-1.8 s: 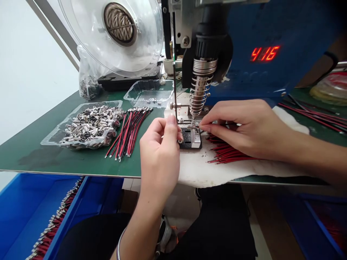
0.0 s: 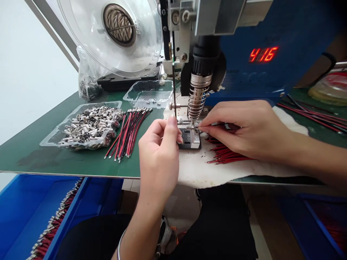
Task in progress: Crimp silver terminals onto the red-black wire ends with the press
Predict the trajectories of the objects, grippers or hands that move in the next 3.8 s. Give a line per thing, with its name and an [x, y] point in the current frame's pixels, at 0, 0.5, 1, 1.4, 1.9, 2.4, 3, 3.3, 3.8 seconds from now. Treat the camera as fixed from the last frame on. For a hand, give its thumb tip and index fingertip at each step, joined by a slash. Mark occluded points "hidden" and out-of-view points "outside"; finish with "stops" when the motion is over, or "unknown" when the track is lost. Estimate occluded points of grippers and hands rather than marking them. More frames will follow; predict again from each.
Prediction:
red-black wire with silver terminal: [211, 127] [226, 134] [219, 157] [135, 138] [130, 135] hidden hidden hidden hidden
left hand: [179, 114]/[177, 141] [180, 129]/[195, 153] [220, 152]/[224, 172] [136, 132]/[135, 139] [137, 122]/[128, 131] [111, 106]/[110, 126] [90, 125]/[86, 130] [89, 127]/[83, 132] unknown
right hand: [204, 126]/[200, 135] [215, 132]/[216, 142] [225, 136]/[222, 144] [219, 138]/[224, 142] [221, 140]/[227, 142] [220, 137]/[225, 142] [214, 131]/[211, 134] [208, 129]/[206, 133] [206, 129]/[202, 134]

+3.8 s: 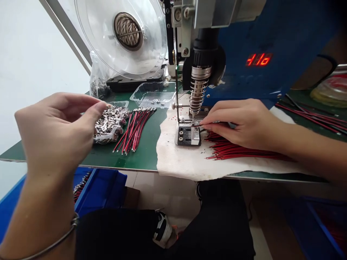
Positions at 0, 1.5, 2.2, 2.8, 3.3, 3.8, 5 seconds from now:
right hand: [205, 126]/[201, 131] [202, 125]/[203, 127] [207, 124]/[208, 130] [202, 123]/[205, 129] [200, 124]/[203, 129] [200, 123]/[203, 129] [196, 123]/[202, 131]

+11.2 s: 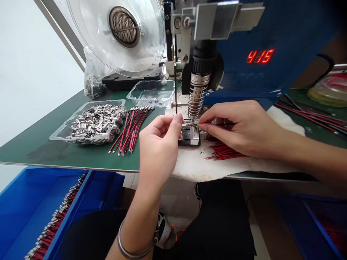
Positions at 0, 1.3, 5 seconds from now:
left hand: [188, 113]/[184, 127] [175, 105]/[182, 127] [99, 122]/[91, 128]
right hand: [201, 125]/[198, 129] [202, 125]/[198, 129] [216, 145]/[245, 150]

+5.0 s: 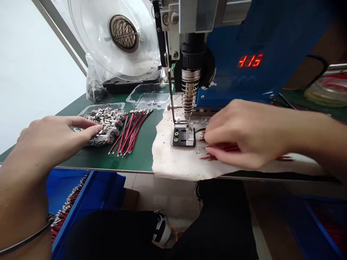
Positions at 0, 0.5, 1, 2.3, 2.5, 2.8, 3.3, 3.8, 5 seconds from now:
small silver terminal: hidden hidden [139, 116] [175, 114] [175, 116] [182, 122] [182, 119] [185, 119] [186, 123]
left hand: [100, 125]/[92, 131] [99, 125]/[96, 129] [138, 123]/[130, 114] [177, 116]/[175, 110] [176, 119]/[176, 112] [186, 118]/[177, 124] [186, 117]/[183, 118] [186, 119]/[185, 121] [187, 121]/[184, 124]
right hand: [210, 146]/[236, 151] [216, 132]/[235, 133] [214, 137]/[213, 140] [205, 142]/[209, 142] [205, 141]/[207, 144] [205, 133]/[205, 140] [201, 126]/[197, 130] [197, 124]/[197, 127] [196, 125]/[198, 129]

